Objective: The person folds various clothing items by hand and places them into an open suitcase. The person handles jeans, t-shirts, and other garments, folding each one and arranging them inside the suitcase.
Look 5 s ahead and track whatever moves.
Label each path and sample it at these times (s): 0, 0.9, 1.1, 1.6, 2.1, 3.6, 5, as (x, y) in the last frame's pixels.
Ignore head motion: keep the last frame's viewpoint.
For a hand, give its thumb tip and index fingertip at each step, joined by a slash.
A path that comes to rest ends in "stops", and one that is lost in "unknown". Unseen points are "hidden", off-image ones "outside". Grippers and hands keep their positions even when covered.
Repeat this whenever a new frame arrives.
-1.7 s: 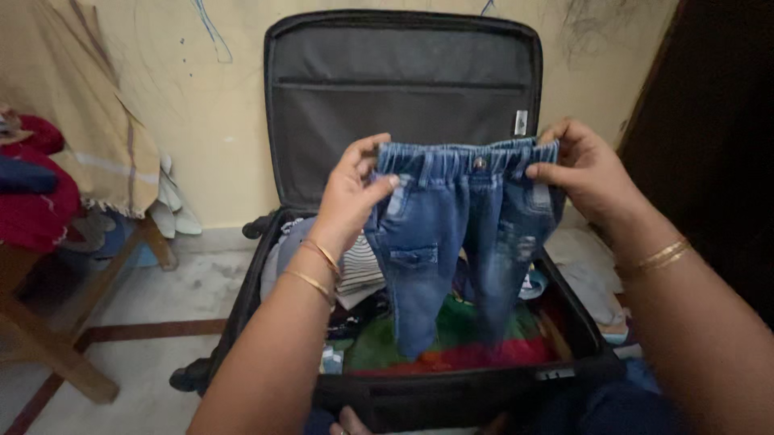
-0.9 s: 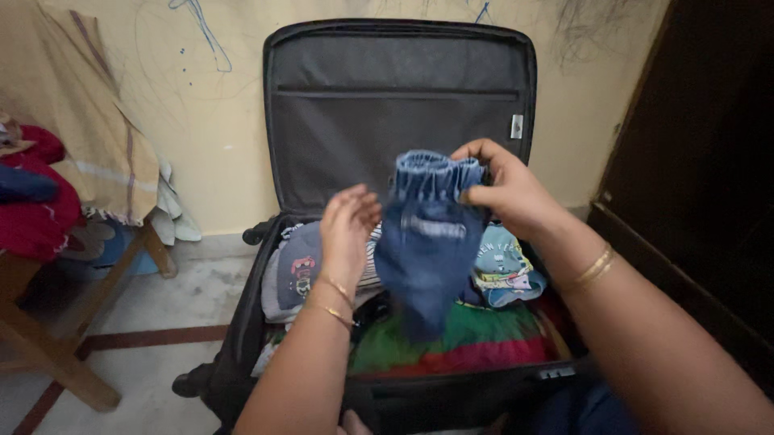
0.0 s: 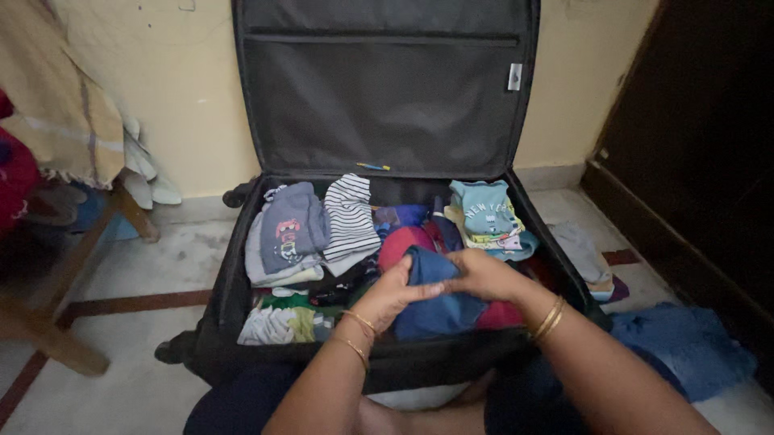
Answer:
small blue jeans with elastic waist: (435, 304) (494, 304) (514, 306) stops
jeans with navy and red striped waistband: (677, 348) (677, 348) (677, 348) (672, 336) (680, 295) (454, 256) (479, 286)
left hand: (434, 290)/(434, 266) (470, 297)/(472, 279) (473, 291)/(474, 270) (483, 290)/(487, 273) (483, 279)/(491, 274) (503, 292)/(503, 287) (465, 293)/(455, 311)
right hand: (440, 290)/(437, 277) (493, 306)/(496, 289) (585, 267)/(582, 260) (693, 352)/(693, 354) (681, 275)/(682, 271) (437, 226)/(420, 225) (423, 218)/(429, 206)

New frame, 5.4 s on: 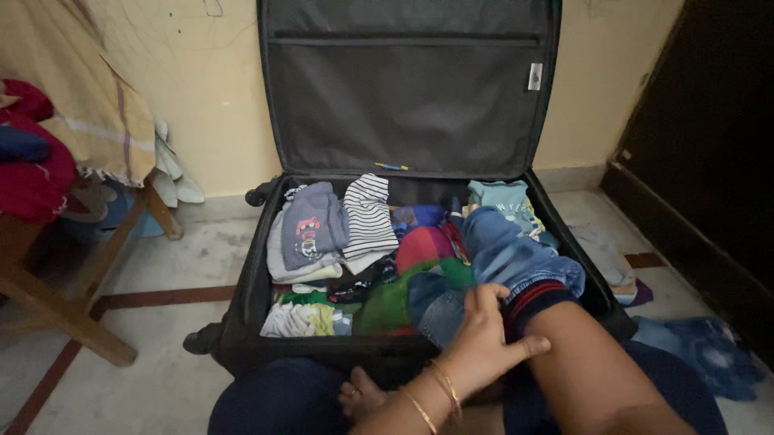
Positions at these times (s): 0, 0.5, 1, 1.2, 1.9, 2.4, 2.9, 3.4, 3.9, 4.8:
jeans with navy and red striped waistband: (502, 275) (478, 282) (452, 296) (461, 296) (506, 259) (512, 254) (530, 292) (529, 295) (548, 305) (566, 299)
left hand: (539, 338)/(500, 292) (450, 258)/(440, 254) (358, 277)/(369, 289) (358, 281)/(370, 295) (474, 236)/(472, 208) (574, 285)/(579, 265) (539, 272)/(520, 270) (538, 273)/(520, 275) (549, 334)/(540, 349) (554, 327)/(544, 311)
right hand: (458, 219)/(467, 212) (426, 282)/(420, 266) (528, 291)/(515, 287) (601, 278)/(594, 275) (463, 261)/(451, 261) (518, 260)/(496, 240) (502, 246)/(490, 229) (484, 244)/(488, 223) (494, 258)/(500, 239) (518, 243)/(537, 223)

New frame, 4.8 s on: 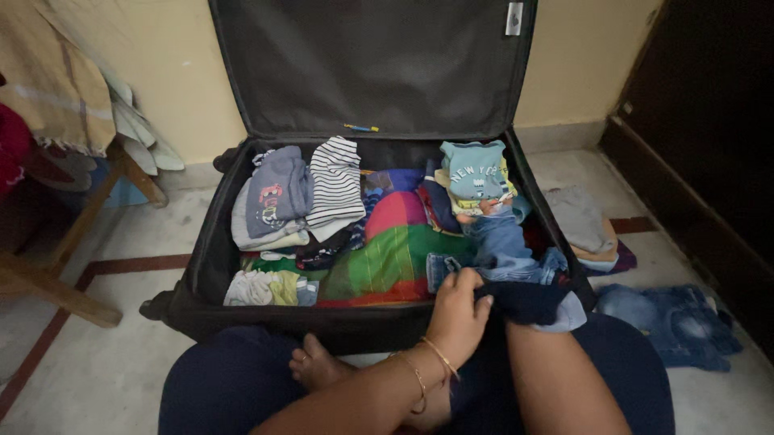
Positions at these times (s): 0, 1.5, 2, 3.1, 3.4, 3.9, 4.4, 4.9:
jeans with navy and red striped waistband: (514, 266) (385, 219) (413, 219) (428, 238) (428, 245) (436, 258) (411, 236) (411, 200)
left hand: (488, 297)/(478, 281) (271, 151)/(269, 170) (419, 197)/(417, 186) (411, 243)/(388, 226) (384, 239)/(396, 233) (395, 229)/(391, 231) (354, 182)/(341, 176) (359, 205)/(361, 185)
right hand: (476, 206)/(499, 183) (561, 202)/(577, 179) (418, 241)/(453, 209) (464, 218)/(468, 200) (494, 220)/(505, 208) (514, 218)/(511, 203) (465, 211)/(470, 194) (474, 135)/(471, 121)

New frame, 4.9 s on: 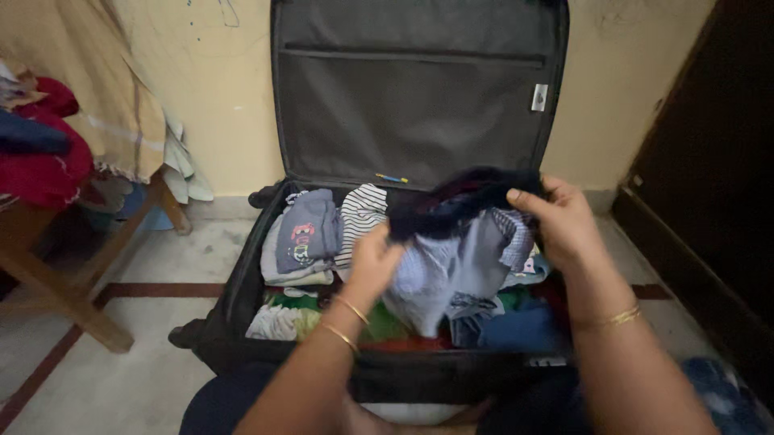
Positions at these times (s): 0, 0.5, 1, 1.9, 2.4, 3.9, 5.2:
jeans with navy and red striped waistband: (453, 248) (441, 238) (397, 251) (424, 313) (517, 306) (516, 319) (516, 319)
faded embroidered denim shorts: (716, 393) (716, 393) (716, 393) (716, 393) (716, 393) (697, 367) (406, 268)
left hand: (402, 249)/(404, 232) (428, 212)/(417, 162) (312, 206)/(340, 197) (399, 285)/(407, 284) (429, 289)/(427, 273) (527, 325)/(530, 301) (422, 218)/(422, 215)
right hand: (513, 197)/(511, 185) (429, 172)/(437, 148) (416, 216)/(413, 193) (419, 300)/(430, 288) (560, 292)/(569, 287) (700, 399)/(701, 394) (495, 271)/(481, 247)

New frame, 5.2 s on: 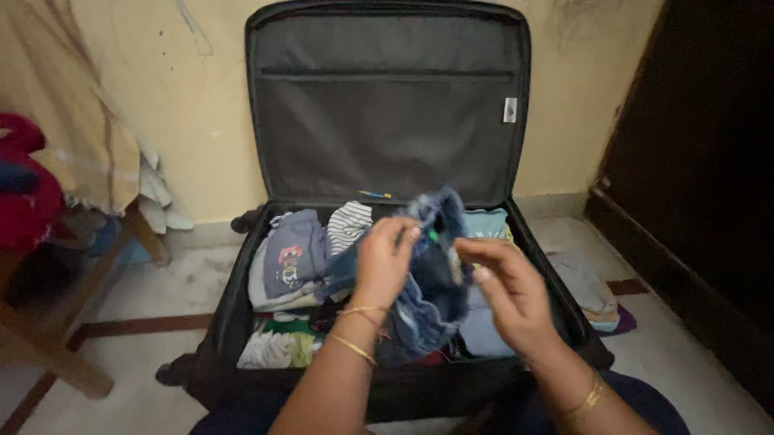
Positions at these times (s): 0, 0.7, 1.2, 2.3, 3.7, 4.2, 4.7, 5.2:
faded embroidered denim shorts: (423, 278) (474, 322) (494, 337) (490, 318) (404, 295) (464, 275) (468, 275) (481, 295)
left hand: (411, 231)/(410, 228) (443, 272)/(429, 272) (474, 313)/(478, 324) (497, 309)/(487, 312) (407, 248)/(408, 249) (472, 281)/(460, 263) (449, 277)/(451, 275) (524, 346)/(521, 331)
right hand: (483, 276)/(469, 254) (434, 255)/(427, 247) (439, 242)/(432, 234) (448, 246)/(441, 240) (459, 300)/(445, 296) (434, 255)/(425, 248) (444, 226)/(436, 218) (464, 230)/(457, 223)

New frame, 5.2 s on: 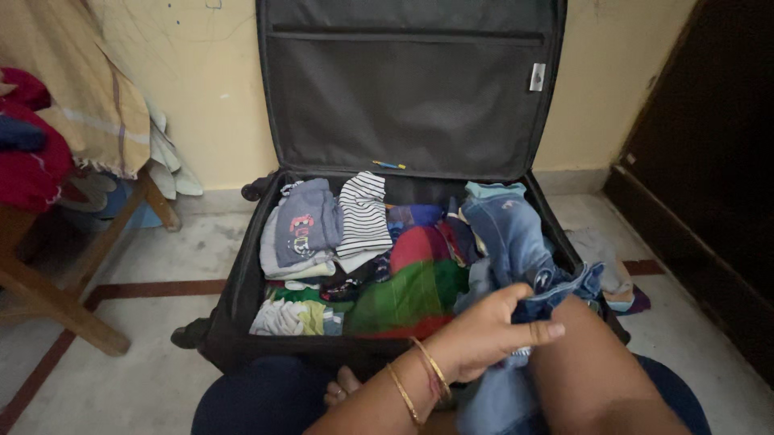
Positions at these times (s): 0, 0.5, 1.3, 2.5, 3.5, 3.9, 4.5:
faded embroidered denim shorts: (514, 272) (498, 294) (462, 274) (439, 260) (436, 253) (412, 233) (433, 271)
left hand: (555, 327)/(550, 310) (499, 262)/(481, 252) (425, 196)/(399, 193) (421, 205)/(405, 182) (378, 235)/(373, 227) (381, 167)/(362, 164) (359, 255)/(393, 287)
right hand: (488, 202)/(480, 195) (464, 211)/(457, 204) (481, 267)/(465, 260) (458, 218)/(452, 182) (494, 190)/(490, 199) (446, 179)/(446, 180) (453, 226)/(450, 203)

